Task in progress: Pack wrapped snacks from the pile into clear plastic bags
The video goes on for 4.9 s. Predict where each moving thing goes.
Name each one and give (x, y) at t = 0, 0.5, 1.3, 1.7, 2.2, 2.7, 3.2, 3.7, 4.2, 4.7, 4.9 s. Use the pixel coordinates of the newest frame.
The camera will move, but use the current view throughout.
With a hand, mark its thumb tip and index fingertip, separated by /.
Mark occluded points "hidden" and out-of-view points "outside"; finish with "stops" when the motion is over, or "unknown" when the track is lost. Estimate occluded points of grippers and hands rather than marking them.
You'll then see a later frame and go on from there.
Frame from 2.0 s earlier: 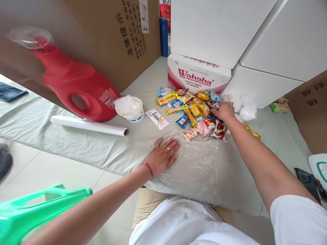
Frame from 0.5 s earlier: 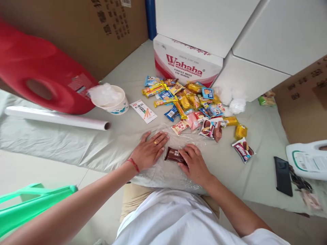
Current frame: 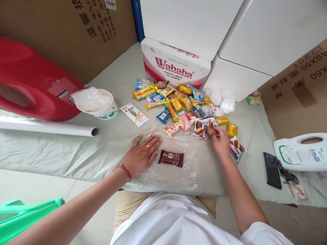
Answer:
yellow snack packet with dark stripe: (168, 91) (168, 91) (168, 91) (165, 92) (184, 123) (171, 158) (168, 158) (172, 158) stops
clear plastic bag: (174, 165) (174, 165) (174, 165) (174, 165) (174, 165) (174, 165) (174, 165) (174, 165) (171, 155) (171, 153) (176, 154)
reddish-brown snack packet: (213, 131) (204, 116) (200, 114) stops
white and maroon pie packet: (201, 128) (200, 130) (209, 124) stops
left hand: (157, 152)/(165, 140) (157, 152)/(164, 140) (157, 152)/(164, 140) (157, 152)/(163, 140) (156, 152)/(163, 141) (157, 152)/(163, 141) (154, 150)/(161, 139) (137, 202)/(148, 174) (139, 152)/(139, 157) unknown
right hand: (213, 132)/(214, 128) (211, 118)/(213, 115) (193, 96)/(192, 95) (165, 95)/(166, 86) (183, 120)/(183, 120) (168, 161)/(168, 144) (164, 166)/(170, 149) (192, 195)/(185, 186) (197, 155)/(195, 158) (192, 140)/(187, 137) (178, 141)/(174, 131)

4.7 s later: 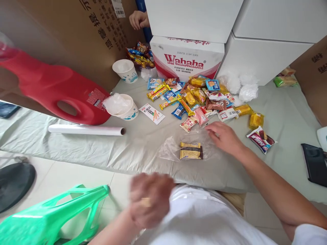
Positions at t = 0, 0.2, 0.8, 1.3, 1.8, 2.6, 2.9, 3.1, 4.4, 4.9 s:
yellow snack packet with dark stripe: (191, 151) (191, 151) (191, 151) (191, 151) (183, 150) (193, 148) (196, 150) (197, 151) (193, 152) (185, 152)
clear plastic bag: (189, 146) (195, 148) (192, 146) (190, 147) (187, 147) (197, 147) (198, 150) (196, 150) (185, 147) (181, 146)
right hand: (210, 133)/(204, 130) (195, 135)/(190, 125) (190, 130)/(190, 128) (188, 131)/(188, 133) (188, 154)/(183, 153) (186, 168)/(180, 162) (205, 163)/(200, 158) (204, 149)/(198, 143) (199, 155)/(195, 150) (186, 146)/(183, 148)

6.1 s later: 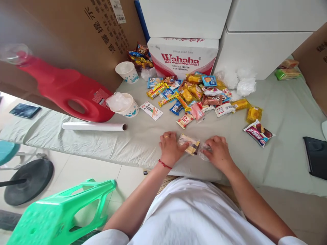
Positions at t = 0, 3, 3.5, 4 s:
pink plastic bowl: (142, 59) (138, 67) (142, 77) (195, 57)
left hand: (188, 143)/(178, 135) (148, 76)/(149, 76) (150, 87)/(152, 90) (169, 65)/(167, 73)

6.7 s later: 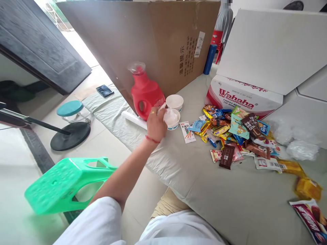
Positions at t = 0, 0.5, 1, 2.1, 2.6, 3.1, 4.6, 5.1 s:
white paper cup with blue pattern: (171, 119) (169, 120) (174, 121) (291, 218) outside outside outside outside
wad of clear plastic bags: (170, 116) hidden hidden (284, 165) (302, 141) (303, 141) (303, 141) hidden
left hand: (161, 122)/(166, 111) (178, 118)/(175, 116) (181, 118)/(178, 117) (268, 169)/(270, 139) (291, 141)/(309, 136) outside (261, 145)/(277, 143) (179, 114)/(177, 108)

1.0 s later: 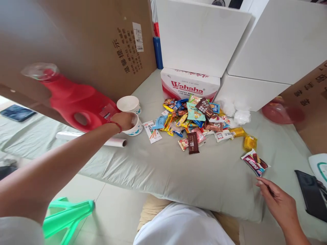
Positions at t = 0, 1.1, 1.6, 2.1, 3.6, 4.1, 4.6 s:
white paper cup with blue pattern: (132, 125) (241, 171) (260, 186) (266, 177) (294, 109) (289, 110) (285, 111)
white paper cup with blue pattern: (129, 105) (129, 105) (129, 105) (129, 105) (129, 105) (130, 107) (180, 142)
wad of clear plastic bags: hidden (216, 135) (241, 111) (241, 110) (241, 110) hidden hidden
left hand: (139, 120)/(135, 120) (209, 142)/(206, 117) (235, 112)/(244, 105) (263, 146)/(269, 152) (207, 124)/(216, 118) (135, 116)/(132, 111) (169, 156)/(178, 154)
right hand: (261, 184)/(257, 179) (260, 170)/(235, 155) (275, 187)/(254, 168) (287, 182)/(259, 164) outside/(303, 116) unknown

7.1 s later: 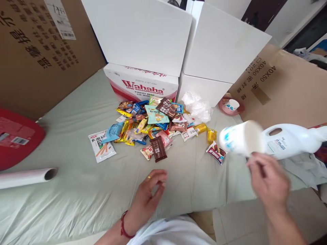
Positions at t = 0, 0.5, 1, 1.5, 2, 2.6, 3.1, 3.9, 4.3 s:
white paper cup with blue pattern: (241, 139) (233, 111) (228, 95) stops
small folded plastic bag: hidden hidden hidden hidden hidden (191, 130) (170, 165) (173, 177) (185, 168)
left hand: (162, 184)/(169, 181) (127, 213)/(130, 219) (110, 197)/(114, 203) (111, 206)/(120, 208) (111, 206)/(119, 209) (132, 192)/(133, 196) (165, 169)/(166, 165) (166, 176)/(168, 172) (154, 179)/(154, 178)

